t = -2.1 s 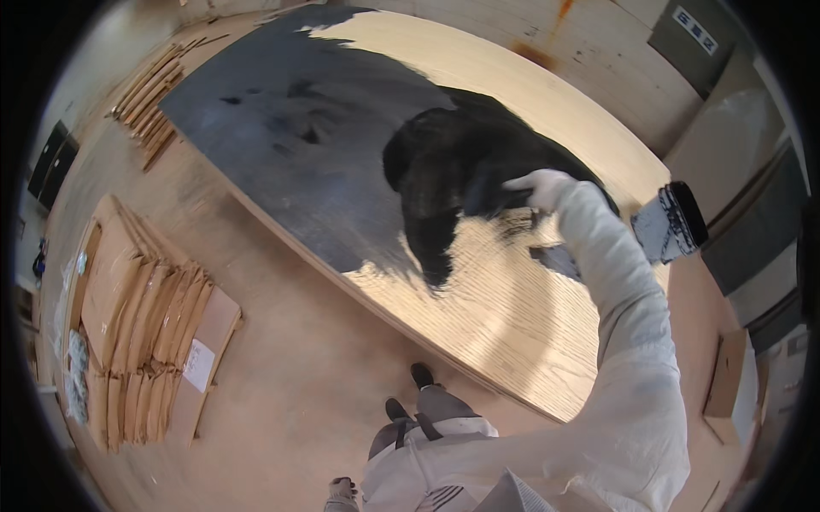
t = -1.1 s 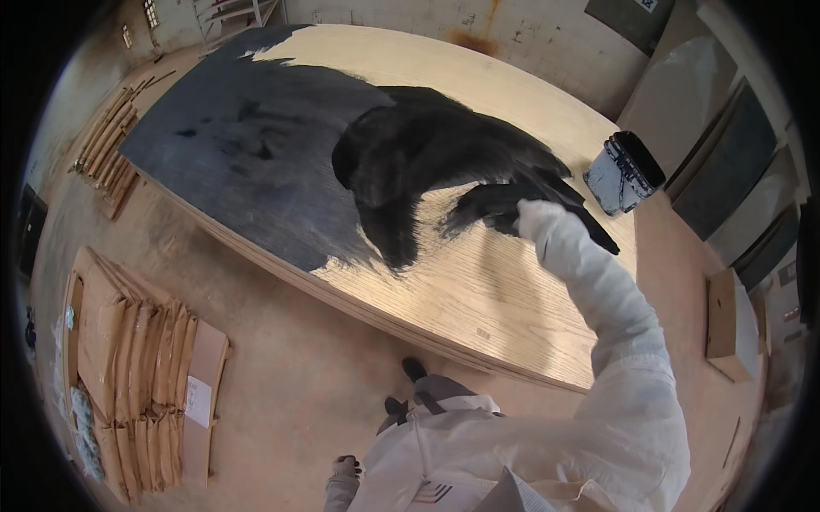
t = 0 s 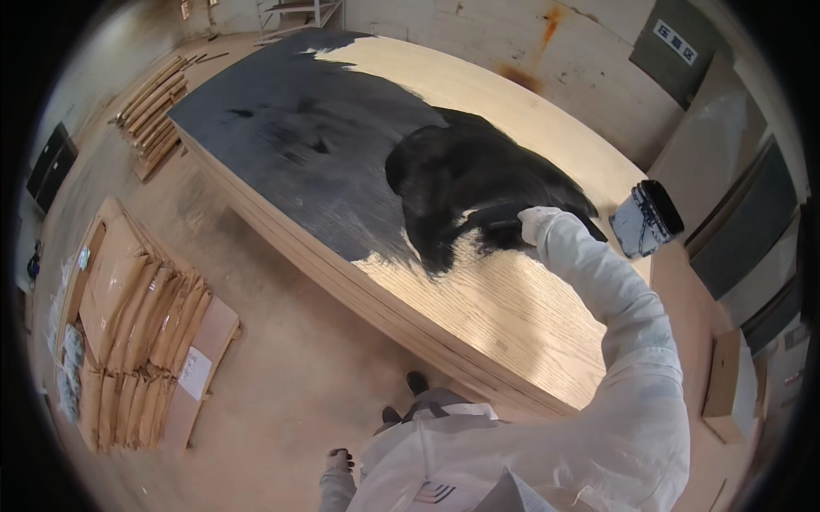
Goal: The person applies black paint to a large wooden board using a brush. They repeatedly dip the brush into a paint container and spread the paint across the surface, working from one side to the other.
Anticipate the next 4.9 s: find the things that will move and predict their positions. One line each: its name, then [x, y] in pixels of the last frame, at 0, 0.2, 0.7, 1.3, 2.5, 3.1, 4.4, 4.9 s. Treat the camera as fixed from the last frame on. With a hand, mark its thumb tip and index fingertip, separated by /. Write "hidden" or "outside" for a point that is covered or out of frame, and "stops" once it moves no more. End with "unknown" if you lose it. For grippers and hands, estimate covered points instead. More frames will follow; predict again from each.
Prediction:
wide black paint brush: [505, 228] [466, 240] [498, 235] [431, 250] [439, 265] [389, 247] [472, 307] [487, 304]
left hand: [346, 448]/[347, 447] [347, 455]/[348, 455] [345, 447]/[347, 446] [351, 455]/[354, 454] [356, 466]/[357, 465] [409, 504]/[410, 503] outside outside
right hand: [527, 235]/[520, 227] [495, 246]/[486, 236] [525, 245]/[512, 233] [467, 243]/[444, 235] [471, 243]/[448, 236] [410, 221]/[390, 218] [498, 276]/[469, 275] [515, 273]/[490, 273]

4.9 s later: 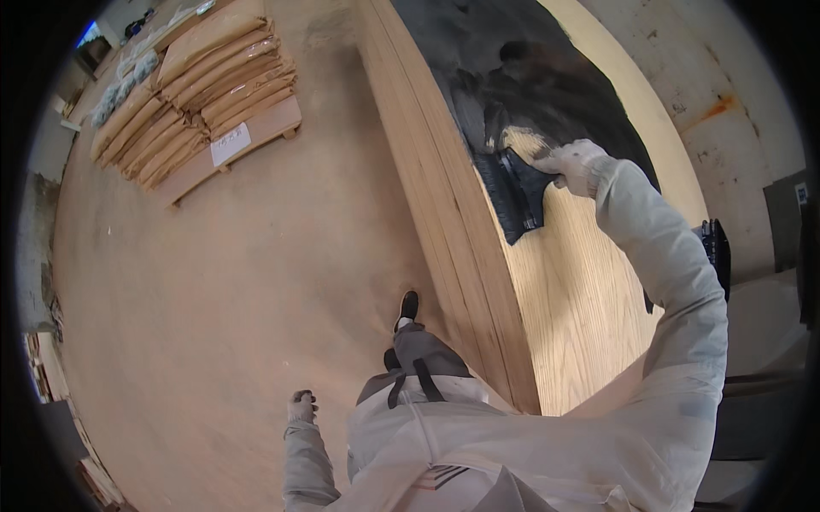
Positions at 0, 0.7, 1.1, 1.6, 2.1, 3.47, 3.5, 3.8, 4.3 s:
wide black paint brush: [519, 189] [509, 181] [545, 266] [545, 281] [551, 303] [558, 374] [557, 372] [566, 347] [552, 361]
left hand: [309, 394]/[313, 392] [337, 428]/[339, 428] [346, 427]/[348, 427] [325, 394]/[327, 393] [367, 438]/[368, 437] [379, 446]/[380, 445] [381, 447]/[382, 446] [383, 455]/[385, 454] [393, 431]/[394, 430]
right hand: [562, 179]/[540, 164] [544, 174]/[524, 154] [588, 263]/[568, 246] [594, 270]/[570, 257] [590, 297]/[574, 277] [595, 365]/[582, 346] [595, 365]/[582, 346] [604, 340]/[588, 322] [594, 356]/[577, 338]

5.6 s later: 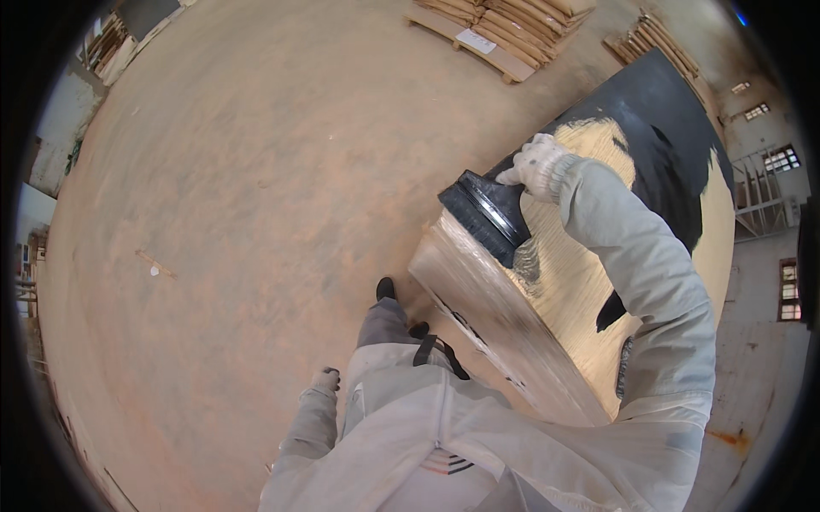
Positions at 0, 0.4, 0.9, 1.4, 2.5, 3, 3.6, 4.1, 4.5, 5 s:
wide black paint brush: [491, 214] [498, 222] [502, 236] [518, 212] [534, 218] [528, 172] [537, 179] [596, 140] [599, 138] [594, 122]
left hand: [337, 369]/[339, 371] [333, 346]/[336, 348] [332, 344]/[334, 345] [331, 343]/[335, 345] [330, 331]/[332, 332] [332, 336]/[334, 337] [339, 329]/[340, 330] [339, 301]/[340, 303] [328, 296]/[329, 299] [319, 299]/[321, 300]
right hand: [525, 183]/[510, 181] [533, 192]/[514, 191] [545, 211]/[530, 207] [562, 186]/[538, 180] [588, 238]/[569, 207] [559, 193]/[553, 177] [573, 197]/[566, 188] [616, 158]/[616, 148] [620, 157]/[620, 145] [615, 141]/[616, 127]

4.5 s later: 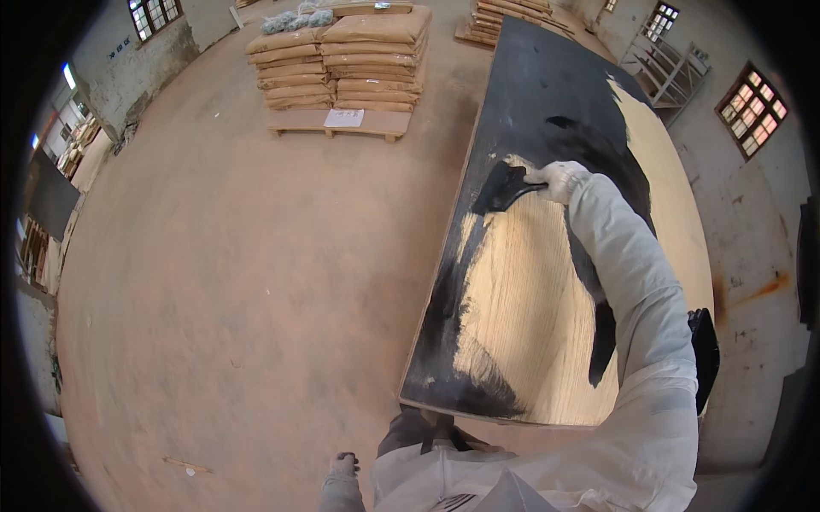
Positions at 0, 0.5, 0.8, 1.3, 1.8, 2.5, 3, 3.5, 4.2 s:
wide black paint brush: [507, 187] [495, 172] [487, 207] [484, 219] [506, 223] [546, 309] [729, 346] [711, 363] [695, 353]
left hand: [351, 451]/[354, 452] [346, 458]/[348, 457] [352, 458]/[353, 457] [354, 452]/[355, 452] [357, 449]/[358, 448] [362, 421]/[364, 421] [405, 430]/[405, 430] [619, 389]/[607, 343] [651, 373]/[646, 329]
right hand: [539, 195]/[532, 178] [526, 181]/[519, 161] [523, 209]/[510, 192] [522, 231]/[506, 216] [540, 230]/[529, 218] [581, 321]/[567, 302] [736, 386]/[746, 359] [719, 386]/[722, 368] [709, 360]/[699, 342]

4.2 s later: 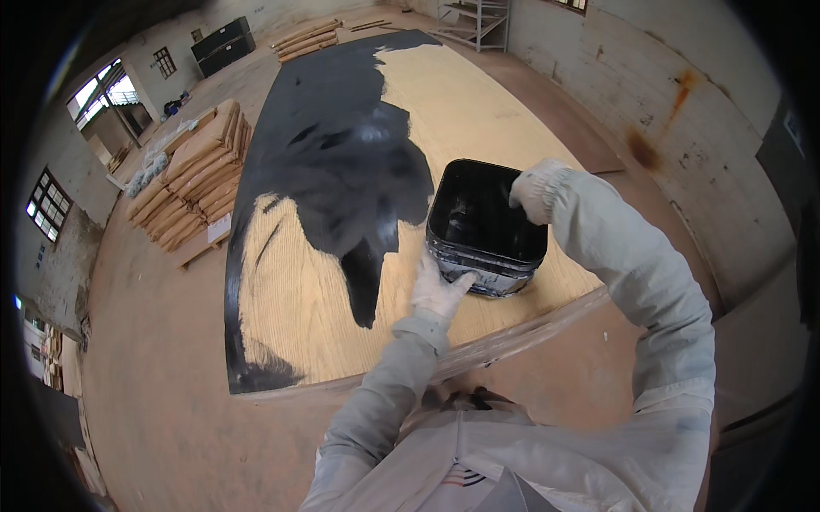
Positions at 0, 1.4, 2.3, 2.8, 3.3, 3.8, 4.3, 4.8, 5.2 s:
wide black paint brush: [515, 218] [571, 121] [433, 302] [309, 256] [288, 216] [422, 309] [507, 235] [499, 286] [492, 268]
paint-stained bucket: [486, 230] [545, 159] stops
left hand: [473, 275]/[430, 239] [541, 219]/[502, 195] [372, 492]/[365, 485] [372, 493]/[367, 490] [357, 488]/[355, 486] [335, 481]/[335, 479] [325, 470]/[327, 467] [323, 483]/[324, 481] [322, 475]/[324, 473]
right hand: [541, 211]/[518, 203] [600, 121]/[584, 110] [472, 308]/[462, 284] [332, 246]/[322, 233] [303, 217]/[306, 202] [453, 325]/[453, 300] [523, 244]/[531, 230] [521, 309]/[530, 293] [513, 283]/[518, 269]

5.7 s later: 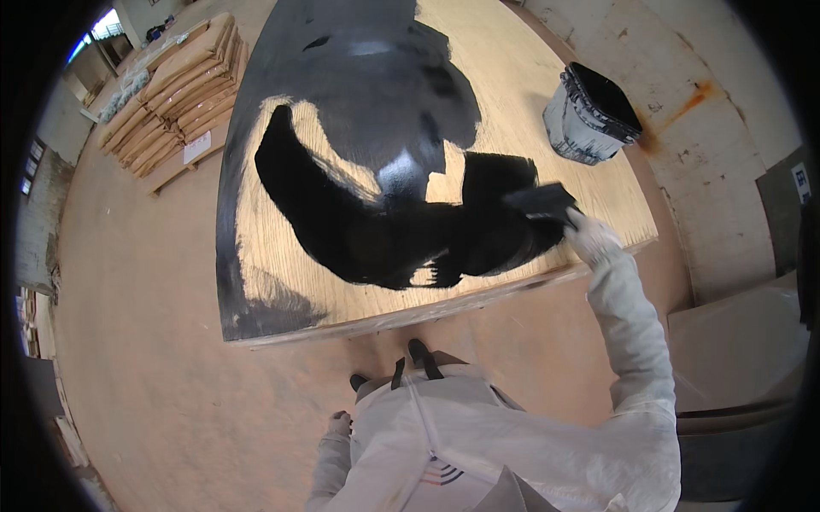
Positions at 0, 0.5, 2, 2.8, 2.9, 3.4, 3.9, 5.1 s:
wide black paint brush: [543, 202] [504, 165] [308, 110] [310, 211] [311, 163] [271, 204] [333, 264] [357, 185]
left hand: [348, 411]/[346, 407] [355, 416]/[353, 414] [300, 427]/[302, 426] [320, 438]/[322, 437] [320, 430]/[321, 428] [339, 439]/[338, 437] [349, 444]/[349, 442] [341, 434]/[340, 431]
right hand: [569, 226]/[571, 211] [538, 181]/[535, 164] [324, 105]/[330, 93] [345, 201]/[329, 184] [337, 156]/[330, 138] [302, 188]/[290, 175] [381, 244]/[352, 233] [405, 179]/[386, 163]

